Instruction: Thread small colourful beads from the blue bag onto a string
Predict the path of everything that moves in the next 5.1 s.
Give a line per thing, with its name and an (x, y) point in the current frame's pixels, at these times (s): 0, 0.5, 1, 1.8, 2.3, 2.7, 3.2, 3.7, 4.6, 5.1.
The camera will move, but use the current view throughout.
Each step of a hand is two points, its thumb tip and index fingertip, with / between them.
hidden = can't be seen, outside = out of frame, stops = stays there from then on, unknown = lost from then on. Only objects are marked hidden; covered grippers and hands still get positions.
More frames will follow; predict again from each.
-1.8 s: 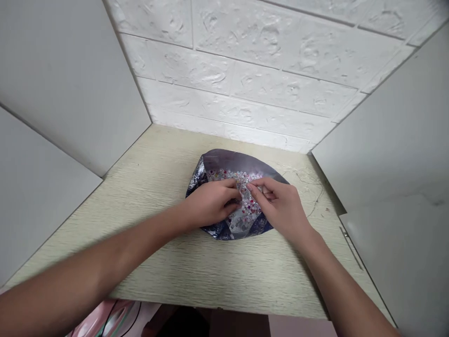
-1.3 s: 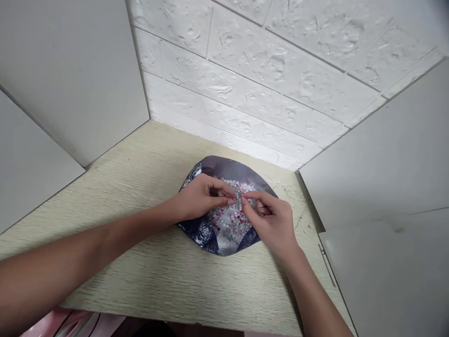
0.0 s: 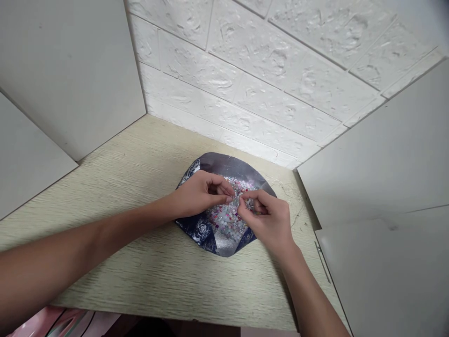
thin beading string: (239, 196) (238, 197) (236, 198) (233, 188) (239, 177) (234, 194) (242, 194) stops
left hand: (234, 201)/(235, 199) (235, 201)/(234, 199) (234, 202)/(235, 200) (227, 173)/(220, 177) (217, 172)/(222, 172) (230, 196)/(231, 199) (225, 200)/(229, 197) (222, 209)/(220, 208) (235, 198)/(235, 193) (235, 197)/(235, 194)
right hand: (243, 202)/(242, 202) (240, 204)/(239, 203) (239, 203)/(237, 203) (242, 200)/(240, 200) (256, 199)/(252, 185) (237, 205)/(231, 194) (245, 198)/(241, 200) (246, 198)/(244, 201) (247, 198)/(246, 199) (244, 201)/(244, 204)

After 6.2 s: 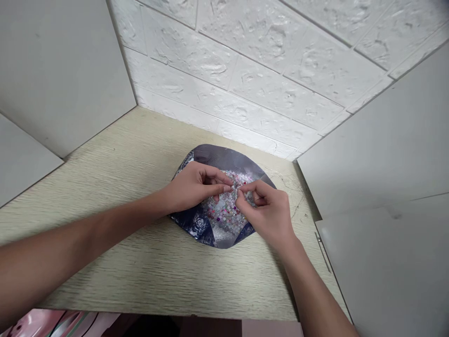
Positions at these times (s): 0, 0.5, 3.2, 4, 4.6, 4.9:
thin beading string: (238, 188) (233, 191) (241, 179) (237, 184) (234, 175) (229, 186)
left hand: (233, 190)/(233, 188) (231, 193)/(232, 193) (225, 190)/(232, 193) (227, 188)/(234, 189) (224, 180)/(227, 182) (225, 185)/(226, 186)

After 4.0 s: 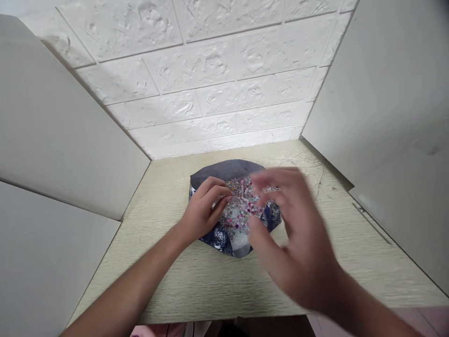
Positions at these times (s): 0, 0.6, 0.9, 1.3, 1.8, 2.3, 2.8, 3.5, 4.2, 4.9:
thin beading string: (234, 193) (228, 186) (230, 196) (238, 189) (238, 192) (235, 190) (237, 190) (234, 194) (233, 197) (230, 184)
left hand: (227, 200)/(232, 199) (223, 193)/(225, 194) (226, 196)/(228, 197) (232, 211)/(230, 209) (238, 208)/(240, 209) (233, 198)/(233, 194) (234, 199)/(232, 198) (234, 200)/(233, 202) (234, 202)/(233, 204) (204, 180)/(205, 188)
right hand: (240, 211)/(240, 174) (231, 184)/(233, 195) (233, 194)/(234, 202) (242, 192)/(241, 196) (242, 195)/(241, 198) (240, 194)/(237, 195) (242, 194)/(240, 196) (237, 197)/(242, 203) (236, 199)/(250, 208) (246, 196)/(247, 196)

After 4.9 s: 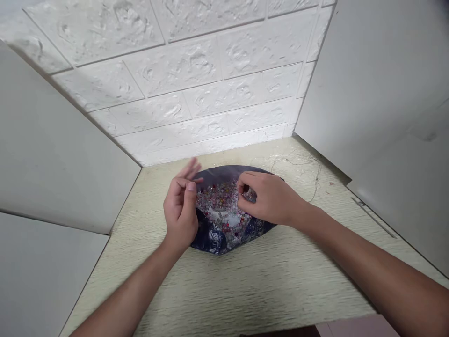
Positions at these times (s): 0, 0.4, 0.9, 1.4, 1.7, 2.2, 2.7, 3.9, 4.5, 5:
thin beading string: (223, 186) (225, 181) (227, 198) (235, 187) (233, 191) (232, 192) (232, 189) (231, 194) stops
left hand: (194, 184)/(196, 193) (205, 193)/(205, 197) (224, 199)/(223, 203) (230, 209)/(231, 205) (228, 204)/(231, 205) (224, 197)/(226, 196) (233, 218)/(233, 208) (230, 202)/(226, 197) stops
right hand: (241, 198)/(243, 198) (245, 189)/(239, 180) (230, 201)/(229, 205) (239, 190)/(238, 194) (237, 195)/(236, 198) (236, 194)/(236, 197) (236, 192)/(237, 194) (235, 198)/(235, 201) (238, 202)/(241, 205) (238, 202)/(241, 205)

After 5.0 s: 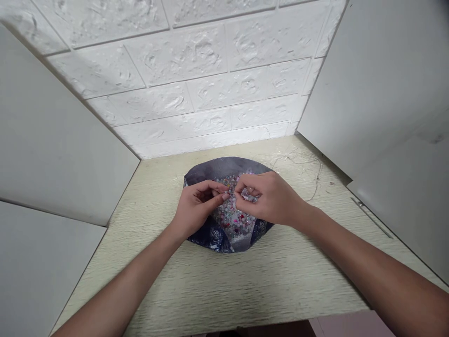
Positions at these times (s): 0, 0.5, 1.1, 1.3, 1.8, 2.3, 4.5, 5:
thin beading string: (234, 192) (234, 192) (230, 196) (231, 196) (225, 188) (230, 190) (218, 184) (217, 184)
left hand: (231, 197)/(228, 192) (231, 198)/(229, 193) (233, 200)/(231, 194) (232, 200)/(230, 192) (211, 178)/(211, 188) (229, 192)/(230, 200) (215, 189)/(218, 193) (215, 189)/(219, 194)
right hand: (239, 198)/(242, 200) (238, 198)/(241, 200) (233, 199)/(237, 202) (232, 200)/(237, 202) (238, 196)/(240, 197) (236, 192)/(233, 194) unknown

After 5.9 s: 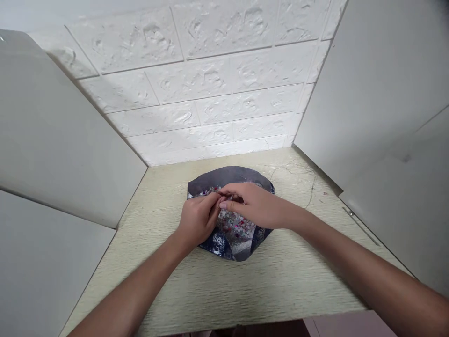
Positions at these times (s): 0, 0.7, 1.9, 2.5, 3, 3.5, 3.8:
thin beading string: (221, 196) (231, 196) (229, 203) (231, 199) (236, 199) (229, 193) (229, 195)
left hand: (221, 201)/(221, 209) (227, 208)/(226, 216) (229, 205)/(228, 210) (228, 213)/(230, 216) (228, 203)/(228, 202) stops
right hand: (222, 203)/(218, 209) (234, 196)/(233, 203) (232, 205)/(232, 210) (236, 204)/(233, 204) (239, 200)/(241, 204) (234, 197)/(232, 199) (235, 199)/(234, 199)

